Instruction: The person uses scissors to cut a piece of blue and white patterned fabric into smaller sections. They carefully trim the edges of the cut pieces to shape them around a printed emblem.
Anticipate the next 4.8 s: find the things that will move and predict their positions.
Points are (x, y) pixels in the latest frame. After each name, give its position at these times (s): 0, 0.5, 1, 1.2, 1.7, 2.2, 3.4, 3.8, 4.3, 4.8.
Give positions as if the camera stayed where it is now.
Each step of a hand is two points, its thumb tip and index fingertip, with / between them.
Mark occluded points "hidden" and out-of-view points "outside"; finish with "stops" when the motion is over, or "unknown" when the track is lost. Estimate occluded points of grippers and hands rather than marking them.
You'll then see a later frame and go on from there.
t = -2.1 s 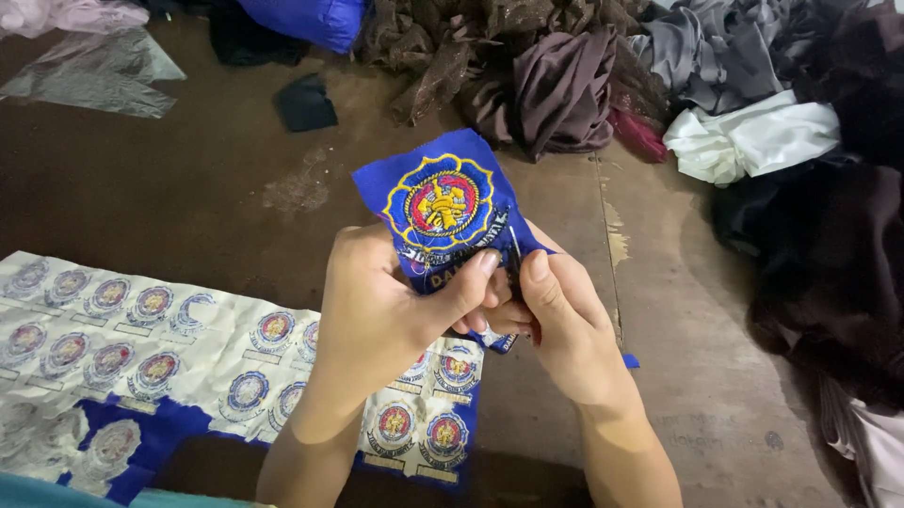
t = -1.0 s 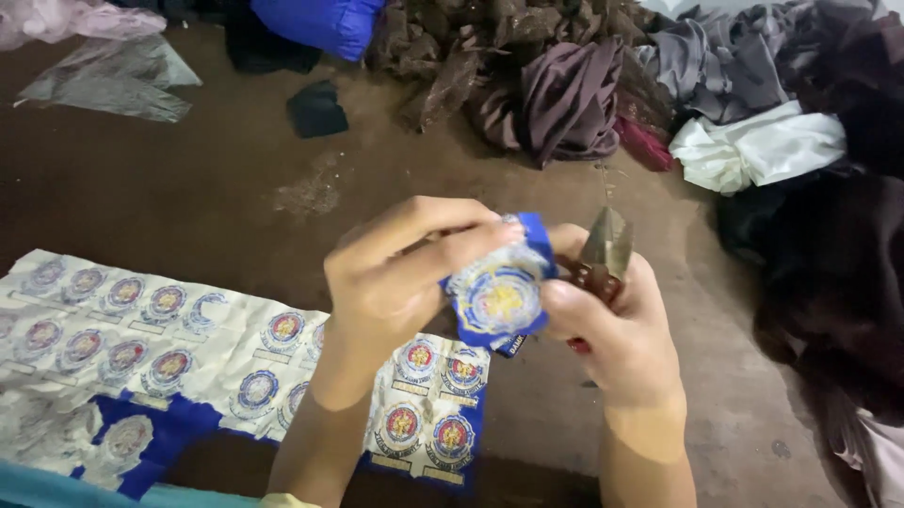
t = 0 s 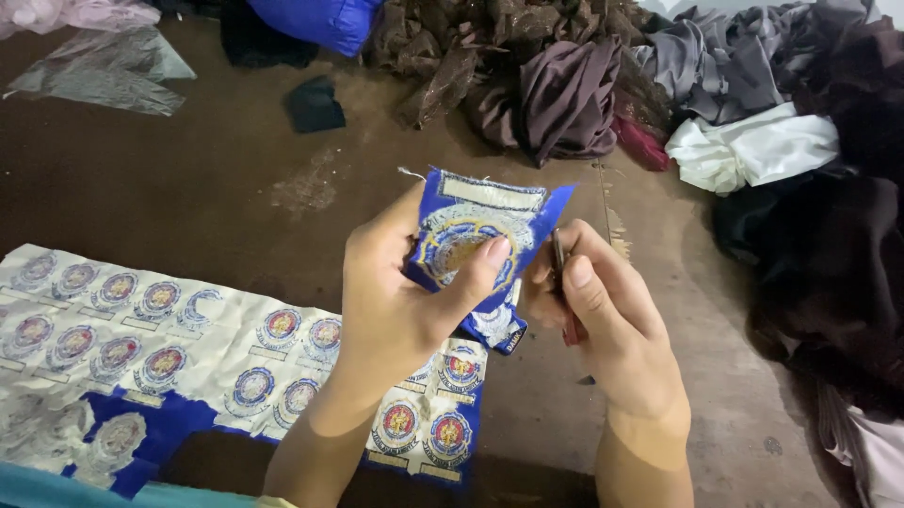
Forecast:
blue embroidered emblem patch: (477, 237) (486, 233) (483, 243) (483, 244) (480, 246) (476, 243) (472, 242) (483, 245) (483, 256) (489, 255)
red-handled thread snip scissors: (562, 279) (556, 282) (549, 280) (548, 280) (545, 280) stops
left hand: (503, 237)/(497, 227) (517, 248)/(494, 226) (521, 253)/(472, 220) (521, 254)/(470, 220) (518, 253)/(467, 215) (516, 248)/(465, 213) (512, 244)/(461, 211) (519, 251)/(472, 210) (514, 254)/(503, 243) (513, 247)/(510, 231)
right hand: (574, 262)/(538, 289) (567, 265)/(535, 301) (565, 266)/(532, 302) (565, 266)/(531, 304) (561, 264)/(527, 299) (561, 263)/(532, 301) (554, 261)/(530, 301) (560, 261)/(521, 290) (554, 266)/(505, 273) (557, 258)/(490, 244)

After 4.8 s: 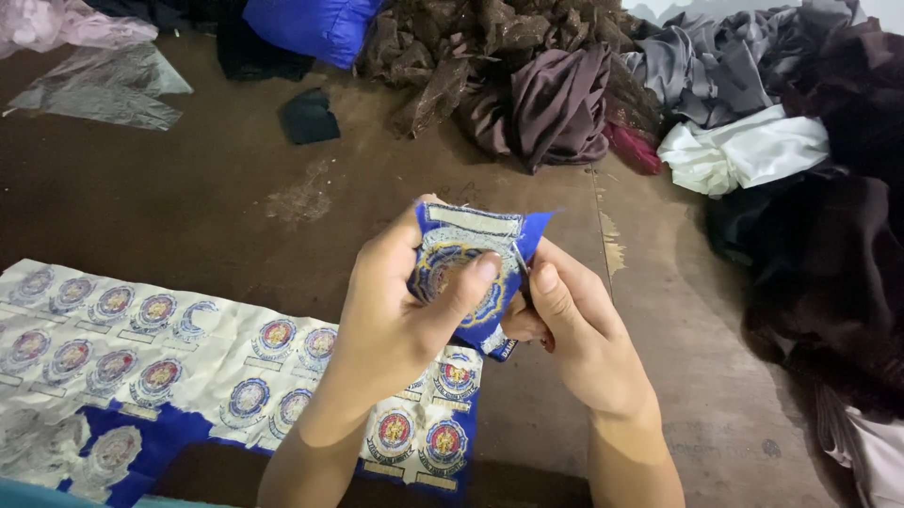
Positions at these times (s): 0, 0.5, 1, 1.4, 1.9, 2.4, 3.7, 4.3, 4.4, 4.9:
blue embroidered emblem patch: (470, 264) (462, 271) (465, 272) (469, 276) (466, 278) (474, 278) (472, 281) (468, 280) (469, 279) (476, 283)
left hand: (493, 256)/(492, 240) (488, 261)/(484, 254) (493, 264)/(490, 265) (498, 272)/(503, 267) (498, 266)/(502, 261) (510, 275)/(505, 267) (485, 240)/(485, 237) (483, 238)/(481, 241) (481, 236)/(479, 238) (491, 238)/(485, 243)
right hand: (539, 265)/(475, 253) (532, 276)/(511, 305) (527, 274)/(534, 311) (530, 277)/(537, 321) (530, 262)/(521, 299) (535, 267)/(523, 307) (535, 270)/(524, 312) (525, 264)/(496, 295) (525, 263)/(500, 298) (531, 262)/(486, 275)

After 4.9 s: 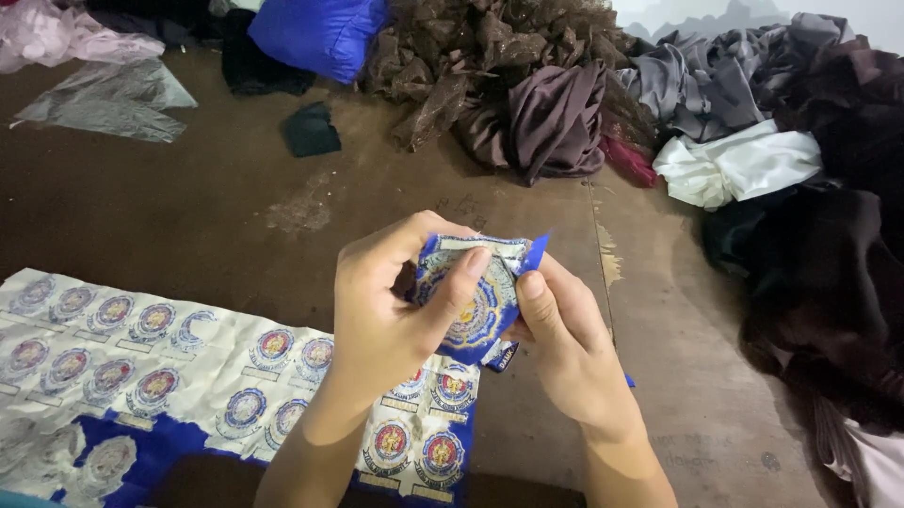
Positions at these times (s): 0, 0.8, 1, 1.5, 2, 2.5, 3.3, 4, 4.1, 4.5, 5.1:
blue embroidered emblem patch: (470, 294) (460, 286) (470, 284) (459, 285) (451, 289) (476, 281) stops
red-handled thread snip scissors: (514, 279) (645, 277) (609, 301) (561, 359) (652, 320) (613, 281) (540, 292) (528, 292) stops
left hand: (485, 249)/(480, 254) (472, 243)/(473, 250) (483, 245)/(483, 249) (497, 252)/(489, 242) (508, 288)/(493, 243) (527, 312)/(518, 252) (504, 306)/(496, 247) stops
right hand: (525, 273)/(482, 285) (561, 284)/(576, 208) (528, 260)/(534, 261) (513, 280)/(506, 276) (566, 280)/(552, 289) (531, 272)/(539, 287) (557, 293)/(538, 318) (542, 291)/(555, 329) (542, 289)/(555, 330) (539, 287)/(537, 327) (540, 288)/(546, 327)

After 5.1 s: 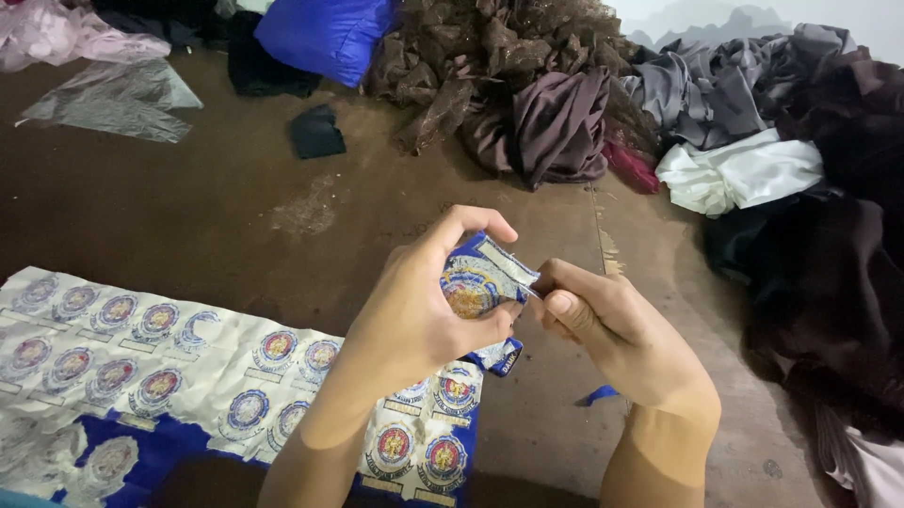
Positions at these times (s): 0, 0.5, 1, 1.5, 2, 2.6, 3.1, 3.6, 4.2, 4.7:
blue embroidered emblem patch: (480, 282) (477, 283) (479, 284) (478, 278) (491, 281) (494, 276) (495, 238) (464, 224) (458, 238) (463, 243)
red-handled thread snip scissors: (537, 295) (533, 298) (532, 298) (529, 292) (604, 289) (592, 287) (631, 271) (537, 289) (531, 282) (529, 287)
left hand: (511, 314)/(509, 248) (502, 319)/(508, 246) (506, 318)/(511, 242) (506, 310)/(508, 242) (503, 255)/(509, 242) (492, 248)/(477, 291) (515, 277)/(518, 260) (497, 250)/(466, 264) (495, 260)/(491, 248) (506, 268)/(490, 251)
right hand: (551, 293)/(555, 331) (546, 299)/(534, 329) (546, 301)/(557, 328) (546, 298)/(543, 327) (561, 308)/(564, 281) (524, 290)/(543, 296) (557, 255)/(562, 245) (541, 288)/(533, 306) (546, 283)/(521, 314) (543, 283)/(494, 291)

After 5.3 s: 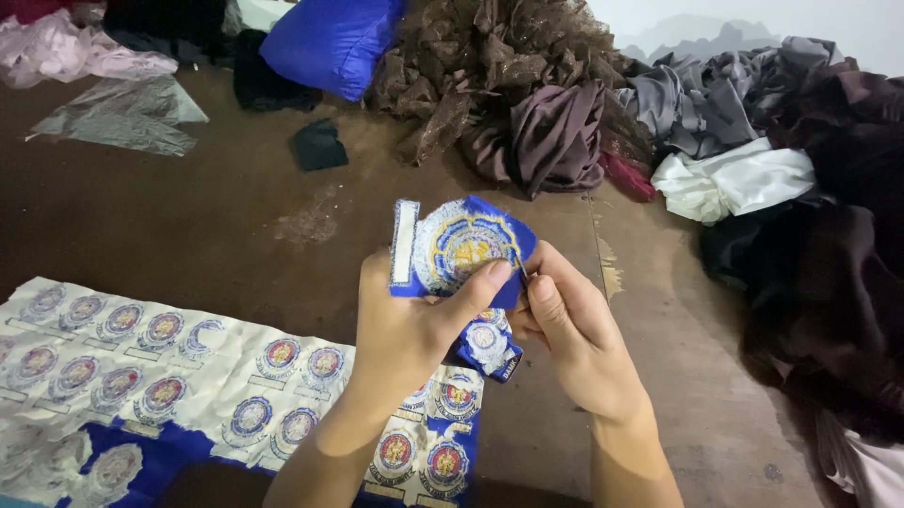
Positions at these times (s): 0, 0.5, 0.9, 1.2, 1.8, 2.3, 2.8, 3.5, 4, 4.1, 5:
blue embroidered emblem patch: (465, 251) (475, 254) (483, 255) (481, 255) (475, 260) (469, 267) (480, 264) (483, 267) (469, 266) (466, 267) (476, 265)
left hand: (505, 265)/(497, 265) (516, 265)/(512, 256) (524, 268)/(524, 256) (521, 266)/(518, 276) (513, 274)/(504, 287) (506, 279)/(474, 306) (521, 276)/(519, 283) (518, 265)/(500, 283) (509, 269)/(490, 289) stops
right hand: (536, 278)/(504, 292) (540, 272)/(501, 275) (546, 269)/(521, 296) (549, 269)/(525, 299) (546, 278)/(539, 311) (538, 285)/(529, 318) (544, 273)/(535, 308) (541, 272)/(546, 310) (537, 277)/(531, 312) stops

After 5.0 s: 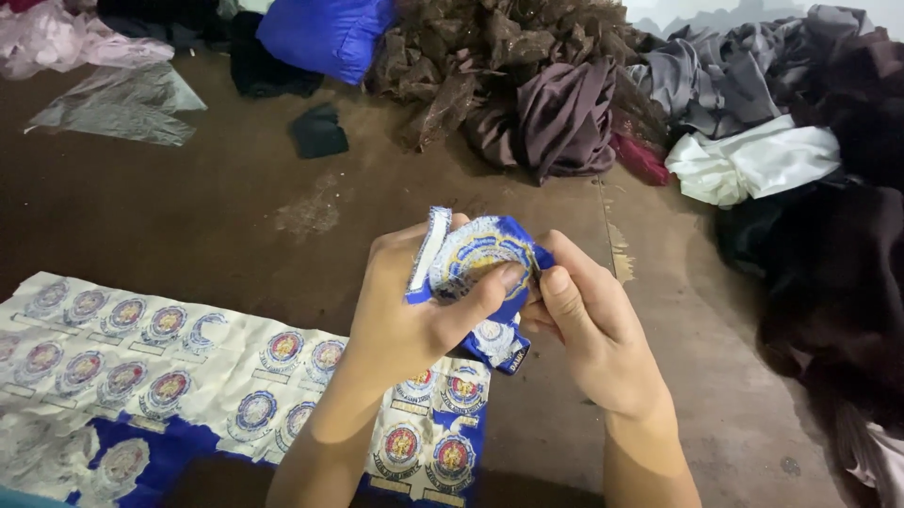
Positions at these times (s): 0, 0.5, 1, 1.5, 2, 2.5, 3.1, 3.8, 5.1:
blue embroidered emblem patch: (477, 261) (479, 259) (483, 263) (491, 263) (489, 257) (482, 249) (475, 239) (482, 243) (484, 253)
red-handled thread snip scissors: (537, 274) (537, 269) (536, 275) (547, 266) (540, 262) (617, 272) (558, 274) (544, 285) (539, 274)
left hand: (512, 266)/(487, 288) (519, 258)/(508, 258) (527, 259)/(504, 282) (531, 263)/(526, 270) (534, 257)/(532, 249) (523, 249)/(512, 241) (502, 259)/(490, 286) (512, 269)/(503, 265) (516, 268)/(512, 267)
right hand: (548, 270)/(542, 303) (547, 265)/(552, 304) (551, 276)/(545, 298) (560, 271)/(557, 299) (561, 264)/(526, 295) (680, 242)/(605, 249) (572, 281)/(552, 308) (555, 285)/(523, 312) (546, 275)/(545, 312)

